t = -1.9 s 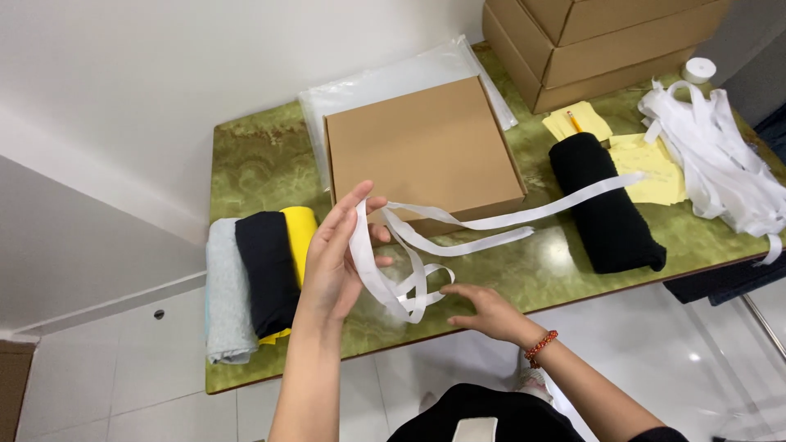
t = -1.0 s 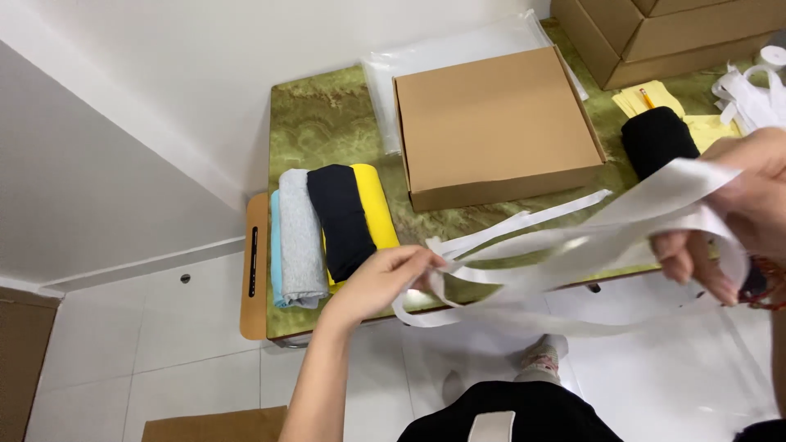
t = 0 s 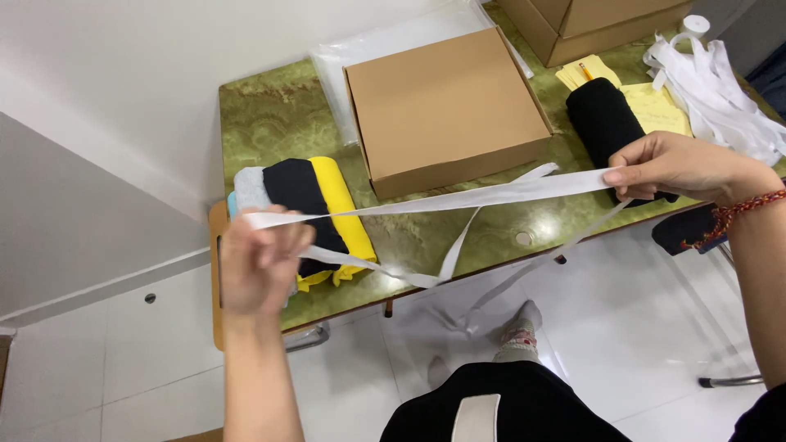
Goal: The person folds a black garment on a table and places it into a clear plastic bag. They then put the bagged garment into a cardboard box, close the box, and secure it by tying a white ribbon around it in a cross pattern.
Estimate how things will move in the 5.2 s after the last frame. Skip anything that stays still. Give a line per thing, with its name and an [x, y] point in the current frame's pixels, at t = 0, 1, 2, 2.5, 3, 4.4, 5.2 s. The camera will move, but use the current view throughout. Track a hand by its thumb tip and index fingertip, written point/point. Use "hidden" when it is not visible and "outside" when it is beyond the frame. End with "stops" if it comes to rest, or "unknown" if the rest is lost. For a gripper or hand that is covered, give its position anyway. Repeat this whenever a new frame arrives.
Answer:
white ribbon: [454, 200] [461, 246] [483, 183] [524, 69] [456, 101] [375, 189] [403, 169]
flat brown cardboard box: [446, 110] [446, 110] [446, 110] [446, 110] [446, 110] [486, 54] [484, 43]
left hand: [257, 229]/[269, 260] [473, 262]/[460, 209] [338, 229]/[338, 245] [364, 129]/[362, 141] [351, 128]/[349, 140] [367, 142]/[372, 146] [396, 158]/[398, 152]
right hand: [602, 180]/[630, 199] [464, 233]/[472, 247] [616, 142]/[618, 149] unknown

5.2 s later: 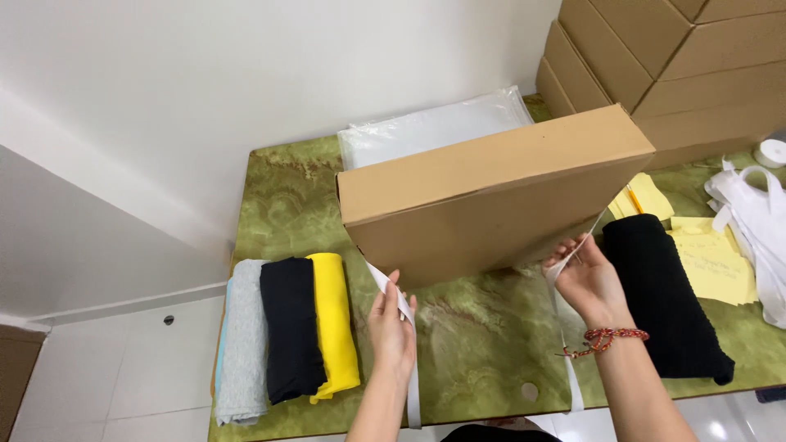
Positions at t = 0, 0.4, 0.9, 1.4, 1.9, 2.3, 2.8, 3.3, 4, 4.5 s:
white ribbon: [395, 298] [422, 311] [494, 290] [498, 284] [493, 290] [494, 292] [495, 299] [485, 290] [469, 291] [494, 292]
left hand: [389, 286]/[395, 275] [432, 321]/[442, 316] [492, 288]/[491, 283] [507, 288]/[502, 291] [497, 290]/[493, 301] [481, 317]/[475, 290] [433, 338]/[471, 334] outside [472, 268]/[436, 225] [480, 206]/[470, 208]
right hand: [586, 233]/[584, 241] [542, 278]/[537, 276] [506, 276]/[514, 289] [498, 279]/[502, 293] [499, 293]/[500, 305] [503, 288]/[506, 296] [506, 292]/[508, 296] [502, 293]/[503, 308] [501, 293]/[501, 298] [502, 294]/[501, 297]

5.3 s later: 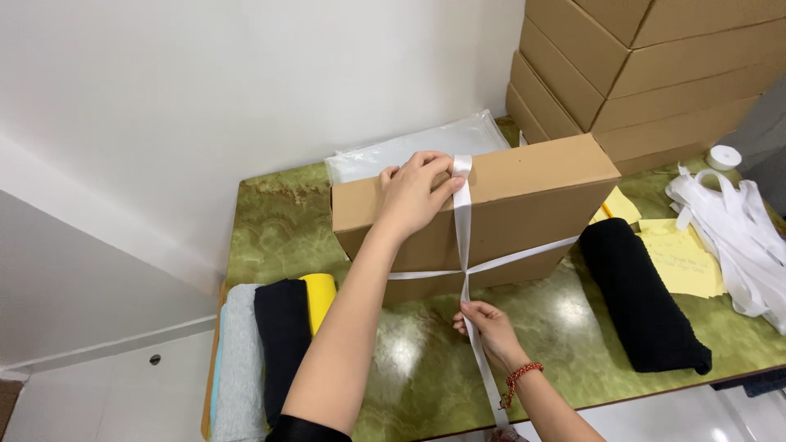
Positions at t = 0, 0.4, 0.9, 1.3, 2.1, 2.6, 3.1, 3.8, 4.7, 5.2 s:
white ribbon: [465, 270] [464, 257] [464, 261] [456, 260] [425, 328] [460, 308] [450, 360] [455, 354] [464, 329] [466, 333]
flat brown cardboard box: [473, 217] [475, 211] [481, 216] [473, 222] [489, 265] [462, 352] [462, 347] stops
left hand: [458, 180]/[451, 187] [456, 175]/[442, 159] [492, 220]/[468, 158] [478, 219]/[469, 155] [412, 316]/[421, 196] [450, 416]/[456, 343] outside/[489, 433] outside/[466, 406] [465, 363]/[463, 327] [459, 324]/[459, 295]
right hand: [464, 305]/[459, 310] [466, 285]/[463, 287] [466, 293]/[465, 292] [460, 316]/[462, 318] [576, 172]/[567, 167] [570, 115]/[544, 106] [559, 328]/[546, 313] outside [468, 286]/[473, 263] [455, 269]/[448, 255]

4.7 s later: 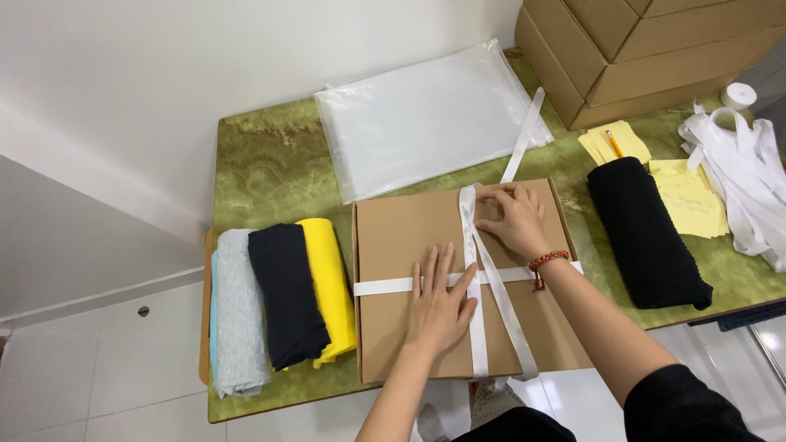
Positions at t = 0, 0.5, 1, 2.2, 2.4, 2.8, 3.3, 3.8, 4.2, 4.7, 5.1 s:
white ribbon: [473, 268] [474, 272] [466, 276] [459, 277] [458, 277] [459, 271] [477, 267] [464, 275] [480, 272] stops
left hand: [476, 300]/[473, 266] [469, 263]/[469, 234] [459, 258]/[462, 238] [455, 260]/[455, 237] [454, 259]/[452, 235] [458, 255]/[457, 235] [513, 189]/[510, 186] [470, 230]/[469, 224] [473, 281]/[474, 276] [476, 275]/[475, 272] [474, 271]/[472, 266]
right hand: [476, 226]/[482, 202] [462, 208]/[455, 194] [473, 211]/[474, 182] [449, 163]/[450, 169] [455, 153]/[454, 161] [474, 198]/[456, 193] [509, 207]/[490, 225] [498, 176]/[492, 186] [488, 164]/[481, 180] [491, 179]/[487, 196] [488, 179]/[492, 194]

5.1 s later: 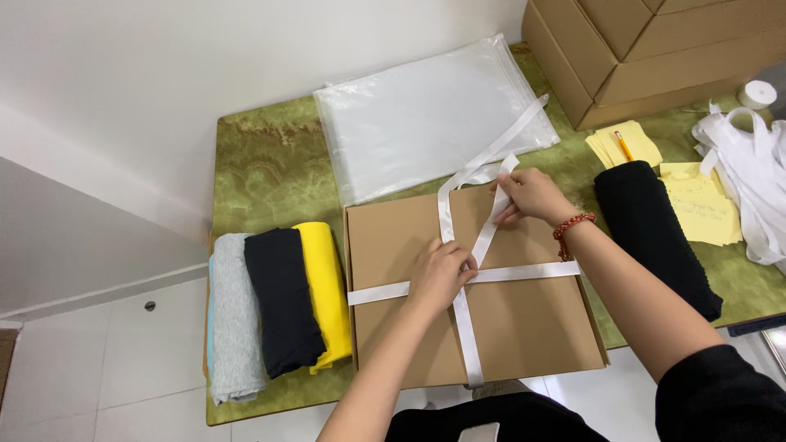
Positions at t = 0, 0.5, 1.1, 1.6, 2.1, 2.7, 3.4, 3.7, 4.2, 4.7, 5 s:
white ribbon: [475, 273] [477, 272] [492, 278] [471, 301] [465, 326] [471, 292] [468, 287] [471, 286] [474, 288] [471, 291] [469, 279]
left hand: [471, 275]/[470, 271] [471, 274]/[468, 270] [467, 297]/[488, 270] [496, 417]/[533, 405] outside [495, 417]/[511, 392] [488, 400]/[499, 379] [473, 386]/[479, 360] [472, 388]/[478, 366] [469, 378]/[467, 343] [458, 366]/[440, 323]
right hand: [487, 181]/[491, 197] [463, 220]/[472, 201] [493, 341]/[491, 339] [533, 358]/[515, 349] [509, 433]/[484, 429] [510, 379]/[520, 357] [503, 338]/[503, 329] [529, 337]/[514, 326] [516, 367]/[502, 359] [479, 376]/[489, 359] [458, 313]/[473, 294]

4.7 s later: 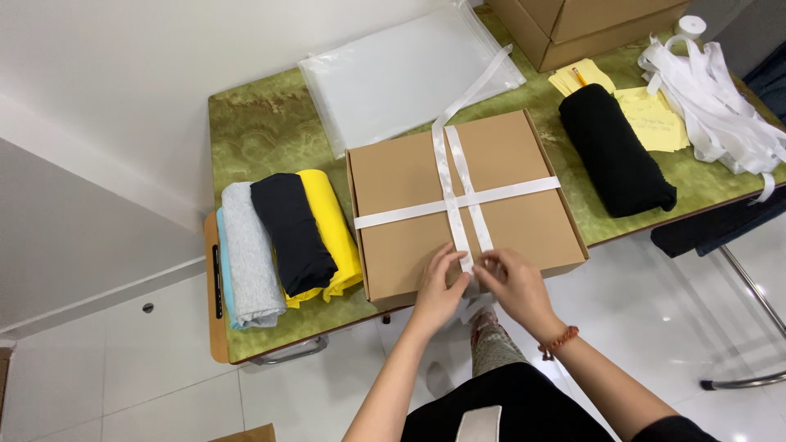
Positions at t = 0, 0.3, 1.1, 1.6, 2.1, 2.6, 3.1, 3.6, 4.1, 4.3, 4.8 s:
left hand: [465, 274]/[461, 249] [455, 268]/[435, 239] [471, 281]/[456, 275] [441, 253]/[435, 246] [447, 269]/[447, 257] [453, 249]/[453, 234] [457, 264]/[451, 238] [461, 249]/[451, 220] [444, 211]/[439, 207] [438, 194]/[422, 181] [440, 153]/[436, 152]
right hand: [474, 275]/[481, 261] [451, 232]/[462, 215] [450, 198]/[435, 214] [454, 293]/[446, 307] [451, 313]/[452, 324] [473, 309]/[467, 323] [479, 311]/[467, 317] [480, 289]/[470, 291] [463, 250]/[458, 253] [460, 246]/[456, 248] [454, 198]/[463, 184]

